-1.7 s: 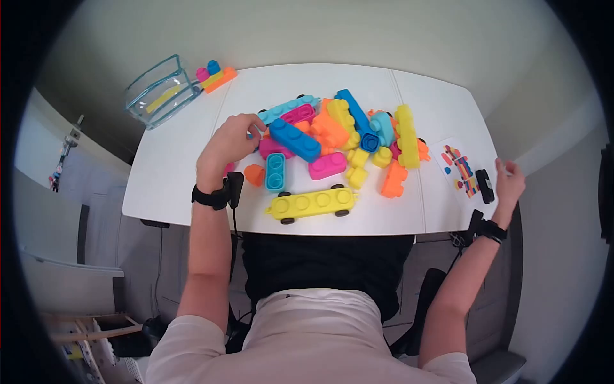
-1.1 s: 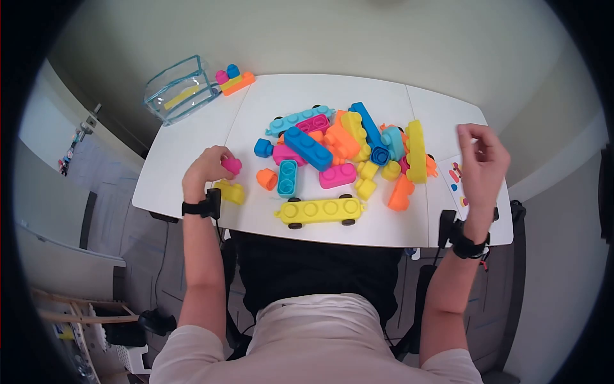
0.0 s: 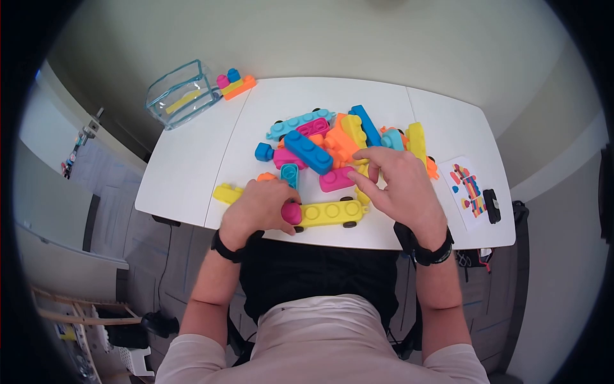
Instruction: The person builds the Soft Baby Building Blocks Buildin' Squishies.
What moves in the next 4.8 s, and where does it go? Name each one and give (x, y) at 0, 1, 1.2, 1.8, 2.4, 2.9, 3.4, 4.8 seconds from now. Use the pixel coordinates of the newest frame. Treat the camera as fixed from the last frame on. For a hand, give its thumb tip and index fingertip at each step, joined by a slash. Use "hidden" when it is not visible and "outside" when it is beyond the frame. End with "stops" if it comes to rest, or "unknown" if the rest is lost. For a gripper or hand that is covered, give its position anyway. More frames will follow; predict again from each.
yellow wheeled base: (323, 213) (323, 213) (323, 213) (323, 213) (323, 213) (323, 227) (322, 227) (317, 225)
long pink block: (287, 158) (297, 156) (291, 155) (331, 186) (325, 210) (328, 214) (331, 213) (325, 218)
small yellow block: (363, 195) (363, 195) (363, 195) hidden hidden hidden (368, 192) (295, 211)
dark blue three-stud block: (308, 152) (308, 152) (320, 152) (296, 167) stops
left hand: (292, 220)/(293, 198) (284, 161)/(289, 135) (277, 156)/(280, 135) (301, 174)/(312, 160) (307, 219)/(301, 198) (299, 220)/(302, 205) (299, 217)/(306, 201) (285, 195)/(288, 157)
right hand: (353, 173)/(362, 162) (393, 186)/(402, 173) (391, 188)/(398, 167) (352, 198)/(352, 156) (343, 216)/(339, 191) (344, 213)/(344, 194) (368, 198)/(373, 184) (313, 219)/(302, 188)

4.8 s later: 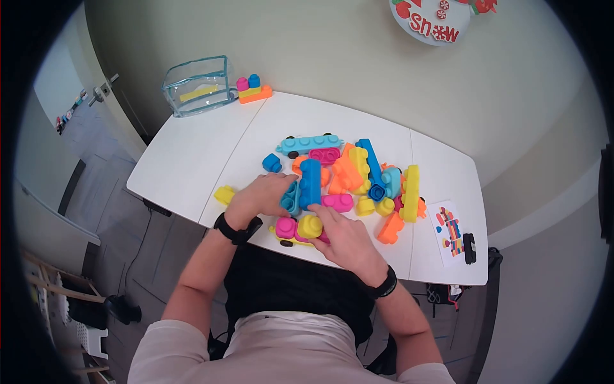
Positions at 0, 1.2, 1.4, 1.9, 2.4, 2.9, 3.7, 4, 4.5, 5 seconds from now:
small yellow block: (310, 227) (345, 230) stops
light blue two-stud block: (291, 199) (371, 189) (378, 209) (352, 231) (359, 236) (367, 237) (387, 244) stops
small orange block: hidden hidden (308, 163) (308, 163) (308, 163) (303, 163) (399, 222) (397, 231) (388, 235) (404, 237)
small orange block: hidden hidden (332, 178) (332, 178) (332, 178) (332, 178) (332, 178) (325, 175) (325, 172) (369, 215)
left hand: (286, 209)/(296, 174) (332, 207)/(329, 165) (336, 222)/(340, 190) (322, 236)/(331, 218) (331, 197)/(333, 185) (303, 169)/(299, 155) (343, 193)/(350, 174) (321, 184)/(328, 165) (316, 176)/(326, 158) (348, 216)/(367, 193)
right hand: (314, 236)/(311, 207) (341, 216)/(347, 194) (361, 210)/(366, 194) (339, 239)/(341, 219) (353, 239)/(360, 224) (359, 241)/(365, 226) (384, 229)/(396, 207) (385, 239)/(390, 218) (374, 241)/(375, 221) (367, 234)/(384, 202)

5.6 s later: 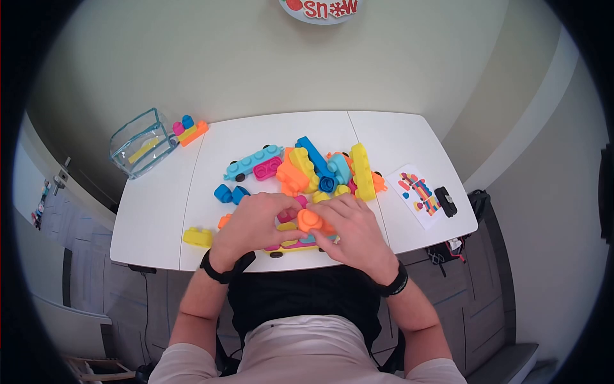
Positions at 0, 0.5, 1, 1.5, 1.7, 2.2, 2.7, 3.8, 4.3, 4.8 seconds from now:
small orange block: (328, 228) (326, 228) (319, 225) (260, 231) (302, 227) stops
small orange block: (309, 220) (310, 225) (301, 226) (278, 229) stops
light blue wheeled base: (253, 161) (253, 161) (253, 161) (253, 161) (253, 161) (253, 161) (253, 162) (262, 149) (321, 205) (344, 189)
left hand: (306, 236)/(297, 209) (305, 238)/(299, 215) (296, 244)/(298, 216) (245, 247)/(249, 219) (230, 226)/(230, 205) (234, 189)/(227, 172) (240, 180)/(233, 166) (231, 172)/(230, 159) (282, 218)/(287, 199) (209, 211)/(207, 192)
right hand: (317, 230)/(313, 205) (317, 232)/(315, 211) (312, 234)/(316, 197) (286, 237)/(278, 212) (291, 236)/(281, 211) (322, 234)/(318, 210) (338, 233)/(336, 210) (309, 230)/(324, 165) (322, 222)/(325, 167) (342, 206)/(347, 174)

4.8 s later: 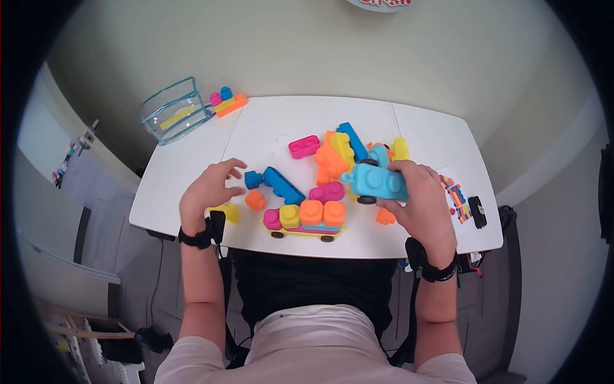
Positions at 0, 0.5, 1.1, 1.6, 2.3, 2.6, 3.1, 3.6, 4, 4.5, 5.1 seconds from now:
yellow wheeled base: (302, 234) (302, 234) (312, 236) (281, 236) (243, 214) (227, 207) stops
long pink block: (309, 231) (309, 231) (317, 233) (292, 231) (247, 211) (236, 207) stops
small yellow block: (290, 215) (290, 215) (285, 217) (248, 203) (221, 191) (213, 188) stops
light blue two-stud block: (320, 228) (320, 228) (318, 229) (298, 224) (249, 206) (244, 206) stops
small orange block: (334, 213) (334, 213) (331, 214) (301, 206) (242, 193) stops
small orange block: (311, 212) (311, 212) (308, 213) (276, 206) (227, 186) stops
light blue wheeled base: (386, 182) (364, 167) (380, 157) (370, 173) (323, 226) (324, 223) (331, 226) stops
yellow two-stud block: (226, 211) (221, 188) (294, 160) stops
long orange block: (330, 157) (330, 157) (330, 157) (330, 157) (330, 157) (330, 157) (330, 157) (334, 157) (314, 156) (318, 180) (330, 215)
left hand: (240, 186)/(240, 166) (227, 190)/(219, 184) (305, 238)/(309, 185) (278, 227)/(280, 198) (230, 202)/(234, 180) (217, 196)/(230, 170) (330, 199)/(330, 183) (331, 186)/(324, 172) (315, 155)/(306, 137) (303, 166)/(308, 152) (307, 219)/(308, 200)
right hand: (381, 199)/(392, 167) (359, 186)/(370, 154) (373, 181)/(388, 144) (364, 194)/(375, 159) (324, 241)/(320, 212) (327, 233)/(323, 207) (343, 231)/(346, 205) (361, 231)/(368, 209) (362, 217)/(373, 181) (356, 214)/(357, 183) (356, 226)/(343, 203)

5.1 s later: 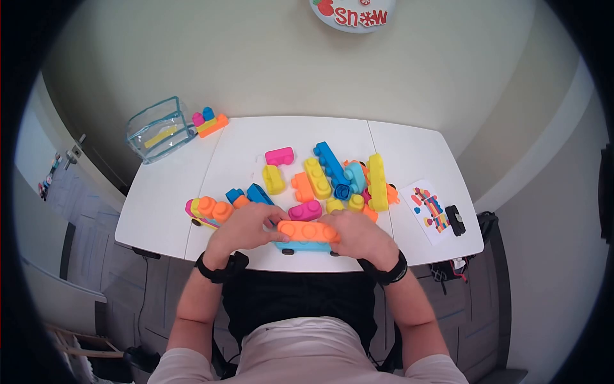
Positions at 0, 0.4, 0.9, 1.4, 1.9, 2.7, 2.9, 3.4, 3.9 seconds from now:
long orange block: (308, 231) (305, 237) (308, 235) (311, 234) (321, 229) (315, 234) stops
small dark blue block: (342, 191) (342, 191) (342, 191) (342, 191) (342, 191) (343, 190) (319, 190) (268, 202) (283, 223)
left hand: (287, 236)/(287, 218) (279, 240)/(284, 225) (284, 237)/(287, 223) (283, 236)/(288, 221) (282, 233)/(285, 218) (280, 230)/(278, 210) (285, 221)/(279, 193) (265, 213)/(271, 184) (277, 232)/(289, 210)
right hand: (334, 241)/(321, 220) (329, 248)/(320, 228) (332, 242)/(323, 227) (331, 243)/(321, 222) (327, 237)/(317, 213) (345, 196)/(350, 181) (321, 196)/(327, 179) (326, 189)/(322, 176) (331, 191)/(326, 183)

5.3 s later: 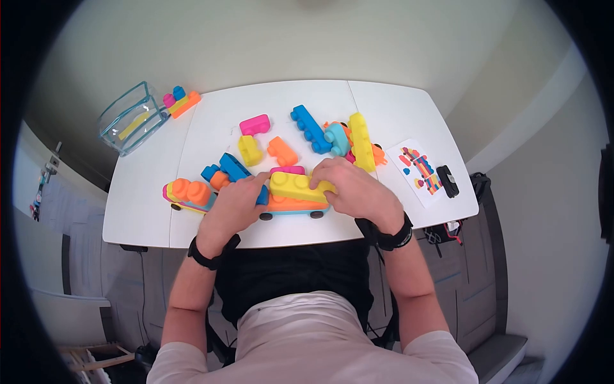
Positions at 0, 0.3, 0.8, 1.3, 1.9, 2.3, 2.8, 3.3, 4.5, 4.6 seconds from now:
small dark blue block: (262, 196) (262, 197) (275, 198) (280, 197) (280, 197) (280, 197) (280, 197) hidden hidden hidden
yellow three-stud block: (300, 187) (298, 195) (306, 196) (317, 194) (339, 210) stops
pink two-stud block: (255, 125) (255, 125) (255, 125) (297, 125) (367, 131) (329, 180) (310, 183) (299, 183) (292, 187) (292, 187)
pink two-stud block: (288, 171) (288, 171) (288, 171) (288, 171) (288, 171) (291, 173) (272, 185) (269, 185) (254, 189) (255, 189)
left hand: (263, 207)/(267, 175) (268, 205)/(275, 178) (280, 204)/(285, 180) (267, 123)/(258, 116) (344, 134)/(338, 130) (285, 177)/(289, 164) (261, 177)/(274, 153) (258, 190)/(275, 168) (258, 201)/(256, 172) (258, 202)/(256, 173)
right hand: (331, 190)/(317, 183) (329, 194)/(315, 188) (341, 195)/(325, 190) (347, 192)/(335, 186) (366, 146)/(387, 107) (346, 185)/(334, 164) (322, 201)/(316, 168) (306, 203)/(299, 169) (324, 152)/(319, 134) (322, 153)/(317, 137)

